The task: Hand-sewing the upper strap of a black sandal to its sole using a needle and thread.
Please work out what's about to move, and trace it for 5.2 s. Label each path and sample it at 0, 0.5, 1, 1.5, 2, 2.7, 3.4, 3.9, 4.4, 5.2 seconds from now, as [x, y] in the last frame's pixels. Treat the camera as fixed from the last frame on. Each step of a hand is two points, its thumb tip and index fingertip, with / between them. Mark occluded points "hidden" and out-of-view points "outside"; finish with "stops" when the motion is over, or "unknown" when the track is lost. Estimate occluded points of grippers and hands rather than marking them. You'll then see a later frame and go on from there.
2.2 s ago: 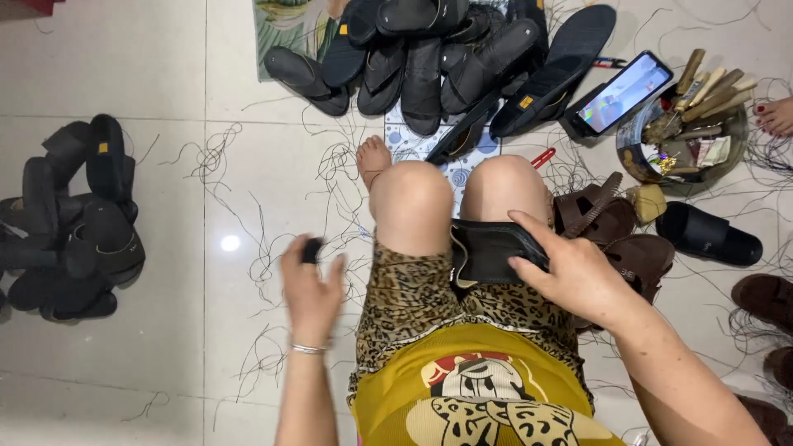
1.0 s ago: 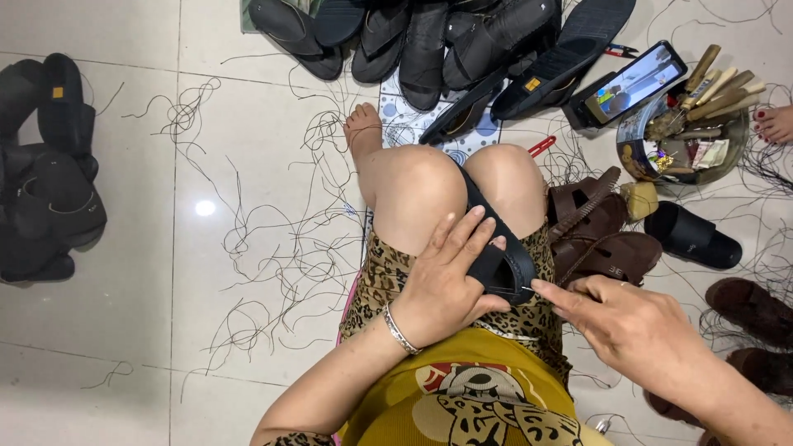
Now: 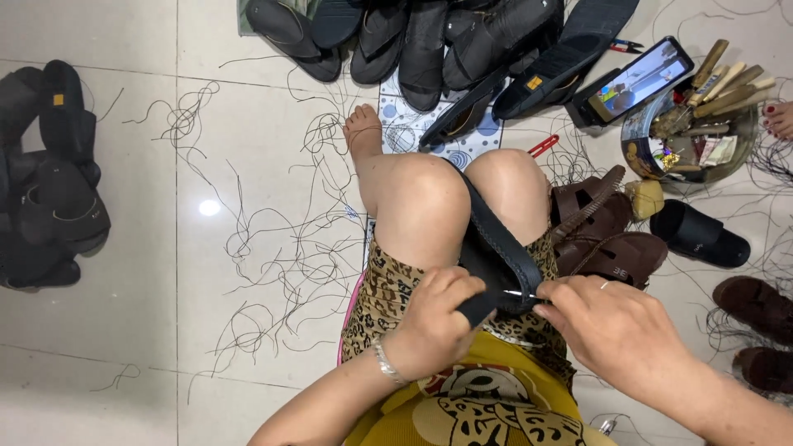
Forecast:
black slide sandal: [498, 248] [505, 241] stops
sewing awl needle: [527, 295] [583, 299] [600, 344] hidden hidden [616, 338] [544, 291] [539, 286] [530, 282] [598, 340]
black sewing thread: hidden hidden [556, 296] [515, 305] [511, 277] [506, 285] [501, 291] hidden hidden [556, 286]
left hand: [491, 307]/[487, 302] [511, 304]/[520, 281] [499, 284]/[510, 261] [497, 322]/[511, 313] [425, 276]/[451, 286] [548, 320]/[543, 302] [515, 303]/[489, 253] [530, 304]/[507, 239] [507, 330]/[519, 306] [509, 282]/[516, 257]
right hand: [547, 309]/[550, 290] [596, 325]/[559, 275] [587, 310]/[587, 346] [529, 304]/[528, 308] [555, 303]/[548, 258] [558, 343]/[567, 351] [586, 319]/[546, 283] [563, 300]/[569, 288] [554, 297]/[545, 265] [579, 302]/[565, 317]

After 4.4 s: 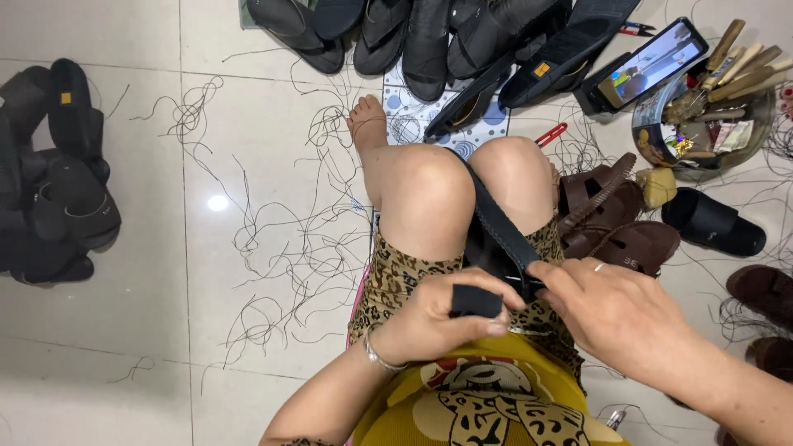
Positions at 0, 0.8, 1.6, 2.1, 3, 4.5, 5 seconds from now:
sewing awl needle: [527, 281] [597, 337] hidden hidden [546, 294] [531, 292] [642, 311]
black sewing thread: hidden [554, 285] [468, 317] hidden hidden [501, 291] [569, 309]
left hand: [502, 330]/[514, 306] [505, 282]/[513, 256] [442, 329]/[434, 338] [298, 204]/[312, 222] [296, 235]/[276, 222] [494, 294]/[500, 277] [513, 304]/[504, 259]
right hand: [552, 295]/[541, 264] [578, 299]/[565, 315] [686, 229]/[702, 213] [573, 306]/[557, 328] [586, 315]/[546, 285] [547, 302]/[544, 278] [638, 330]/[615, 281]

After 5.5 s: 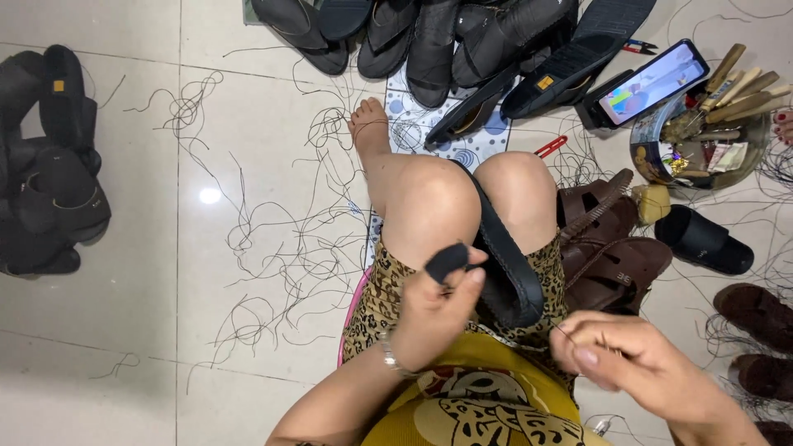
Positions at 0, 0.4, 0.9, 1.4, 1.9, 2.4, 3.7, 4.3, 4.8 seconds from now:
black slide sandal: [502, 251] [508, 248] [505, 249] [491, 243] [500, 243] [495, 213] [526, 211] [525, 216] [520, 216]
sewing awl needle: hidden hidden hidden hidden hidden hidden [566, 265] [552, 316] [555, 317]
black sewing thread: [555, 328] [502, 294] [488, 290] hidden hidden hidden hidden hidden hidden
left hand: [479, 276]/[484, 261] [478, 311]/[488, 292] [415, 255]/[429, 273] [302, 211]/[321, 227] [447, 300]/[448, 281] [425, 282]/[394, 241] [427, 285]/[416, 253] [533, 333]/[529, 253] [540, 326]/[532, 259]
right hand: [581, 355]/[577, 379] [592, 252]/[586, 252] [551, 301]/[530, 268] [562, 249]/[546, 284] [544, 276]/[530, 260] [532, 231]/[534, 196] [534, 261]/[540, 231] [589, 345]/[556, 311] [600, 355]/[567, 308]

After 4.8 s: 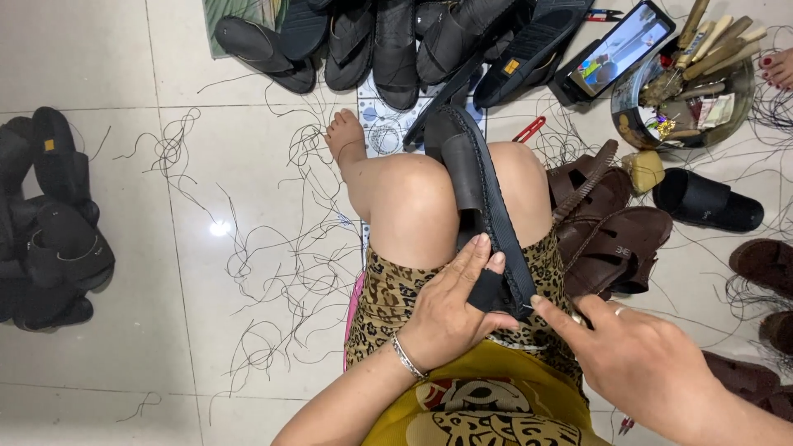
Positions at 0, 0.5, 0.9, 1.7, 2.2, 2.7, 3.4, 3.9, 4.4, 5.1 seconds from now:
sewing awl needle: [539, 308] [511, 309] [516, 309] [537, 308] [528, 305] [512, 302] [582, 345] [572, 326] [564, 309] [591, 337]
black sewing thread: hidden hidden hidden [489, 315] [497, 310] [531, 298] [586, 278] [495, 313] [438, 276] hidden
left hand: [521, 320]/[500, 254] [500, 317]/[484, 306] [482, 305]/[493, 295] [491, 322]/[488, 274] [501, 319]/[481, 266] [485, 311]/[471, 242] [491, 288]/[500, 268] [489, 325]/[496, 306] [401, 288]/[423, 280] [537, 339]/[519, 295]
right hand: [591, 342]/[548, 298] [531, 320]/[534, 303] [538, 314]/[538, 299] [575, 327]/[539, 298] [575, 327]/[539, 291] [545, 313]/[533, 291] [573, 304]/[573, 334] [509, 318]/[510, 324] [541, 317]/[529, 264] [550, 348]/[536, 349]

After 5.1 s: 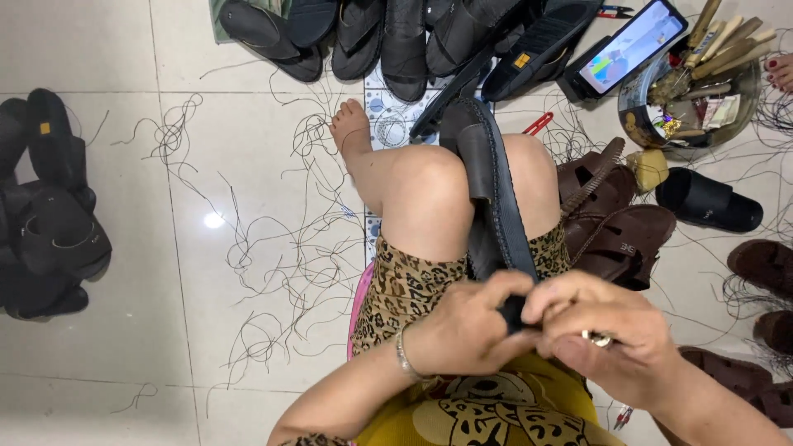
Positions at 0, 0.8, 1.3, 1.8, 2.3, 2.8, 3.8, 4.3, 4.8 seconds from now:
sewing awl needle: [597, 337] [546, 305] [520, 294] [532, 297] [642, 314] [618, 317] [587, 308] hidden hidden
black sewing thread: hidden hidden hidden hidden hidden [470, 279] [540, 287] [496, 317] [467, 291]
left hand: [540, 336]/[525, 292] [529, 323]/[507, 268] [525, 319]/[504, 242] [505, 314]/[506, 300] [514, 291]/[514, 235] [505, 287]/[489, 239] [488, 285]/[492, 248] [492, 336]/[500, 315] [438, 316]/[444, 292]
right hand: [554, 346]/[540, 347] [599, 324]/[553, 299] [547, 305]/[547, 289] [569, 315]/[540, 286] [613, 327]/[594, 286] [580, 315]/[567, 311] [564, 297]/[553, 310] [496, 332]/[498, 321] [612, 265]/[615, 253]

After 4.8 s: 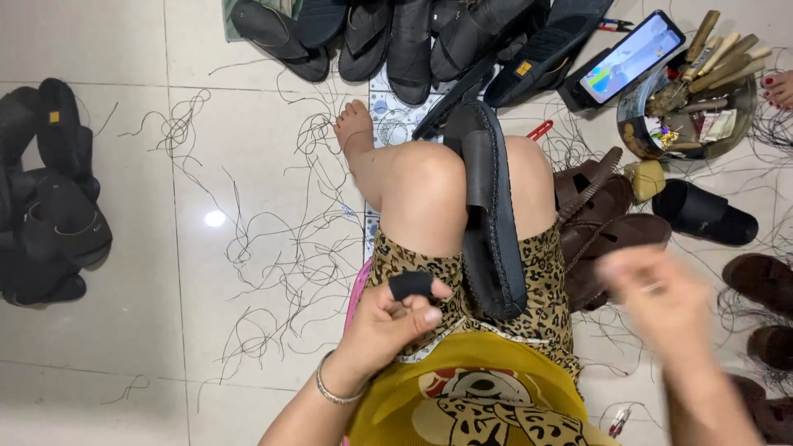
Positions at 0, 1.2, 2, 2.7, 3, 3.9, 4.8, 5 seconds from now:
black slide sandal: [489, 211] [484, 213] [475, 202] stops
sewing awl needle: hidden hidden [571, 275] [525, 292] [517, 287] [529, 283] [523, 298] [625, 269]
black sewing thread: [466, 295] hidden hidden hidden hidden hidden [490, 281] [542, 260]
left hand: [437, 315]/[444, 292] [363, 237]/[386, 260] [425, 296]/[431, 286] [502, 312]/[471, 283] [503, 303]/[467, 287] [481, 296]/[488, 265] [465, 282]/[473, 252] [449, 269]/[459, 247]
right hand: [609, 276]/[612, 263] [537, 298]/[531, 274] [551, 298]/[532, 238] [573, 315]/[526, 284] [570, 312]/[524, 274] [558, 314]/[524, 273] [509, 295]/[512, 291] [616, 251]/[616, 257]

